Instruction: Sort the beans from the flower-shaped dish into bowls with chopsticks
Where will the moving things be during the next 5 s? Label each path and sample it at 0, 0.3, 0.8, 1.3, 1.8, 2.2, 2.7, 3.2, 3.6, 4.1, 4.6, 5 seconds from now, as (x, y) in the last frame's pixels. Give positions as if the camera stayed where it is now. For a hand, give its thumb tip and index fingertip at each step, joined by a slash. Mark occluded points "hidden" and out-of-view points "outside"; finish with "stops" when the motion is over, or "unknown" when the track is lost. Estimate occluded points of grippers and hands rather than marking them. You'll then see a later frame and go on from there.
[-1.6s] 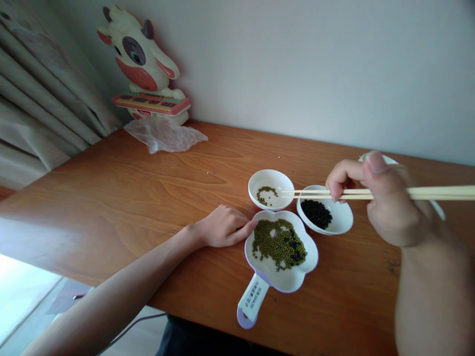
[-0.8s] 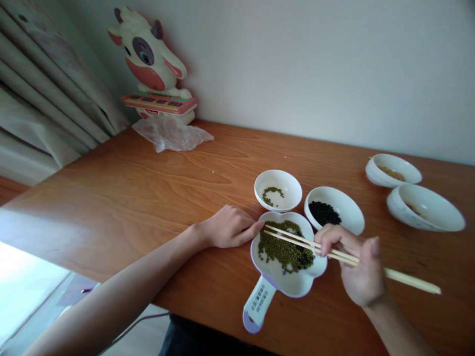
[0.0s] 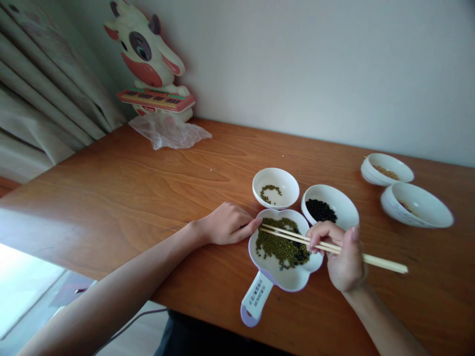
pair of wooden chopsticks: (330, 247) (333, 250) (329, 247) (335, 248) (330, 252) (336, 258) (337, 258) (354, 263) (351, 257) (365, 258) (361, 249) (357, 253)
right hand: (356, 229)/(312, 248) (359, 231)/(315, 250) (337, 226)/(309, 245) (342, 227)/(314, 247) (336, 234)/(308, 250) (339, 233)/(323, 267) (338, 237)/(320, 262) (362, 235)/(339, 273) (356, 230)/(334, 266) (377, 227)/(352, 268) (377, 217)/(350, 257) (361, 219)/(347, 262)

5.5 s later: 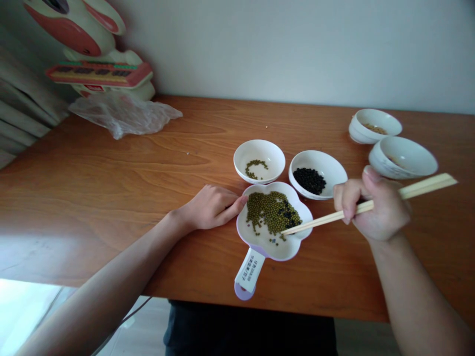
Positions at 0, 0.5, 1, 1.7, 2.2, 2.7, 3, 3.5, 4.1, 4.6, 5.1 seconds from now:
pair of wooden chopsticks: (362, 208) (348, 208) (379, 201) (382, 201) (367, 195) (367, 179) (375, 174) (369, 172) (376, 182) (356, 209) (363, 219)
right hand: (364, 172)/(352, 219) (357, 174)/(339, 217) (456, 158)/(368, 210) (428, 159)/(367, 210) (392, 161)/(351, 202) (370, 181)/(364, 182) (383, 162)/(355, 167) (377, 164)/(359, 169) (380, 164)/(358, 193) (339, 201)/(329, 227) (344, 203)/(326, 236)

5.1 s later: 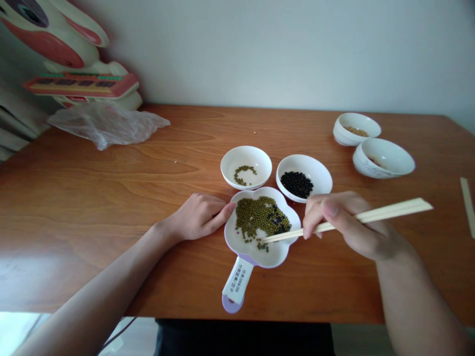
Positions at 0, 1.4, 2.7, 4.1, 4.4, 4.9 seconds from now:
pair of wooden chopsticks: (343, 222) (350, 218) (352, 245) (358, 242) (358, 241) (373, 242)
right hand: (324, 207)/(311, 241) (350, 200)/(335, 225) (321, 226)/(312, 232) (334, 218)/(309, 228) (326, 214)/(309, 229) (416, 247)/(345, 232)

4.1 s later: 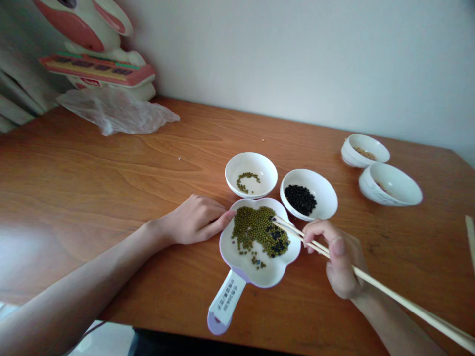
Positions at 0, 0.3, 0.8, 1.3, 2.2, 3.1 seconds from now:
pair of wooden chopsticks: (360, 273) (361, 271) (378, 277) (354, 278) (349, 270) (375, 274)
right hand: (337, 243)/(308, 248) (329, 237)/(308, 249) (427, 292)/(348, 260) (341, 256)/(315, 252) (330, 240)/(303, 252) (396, 274)/(339, 248)

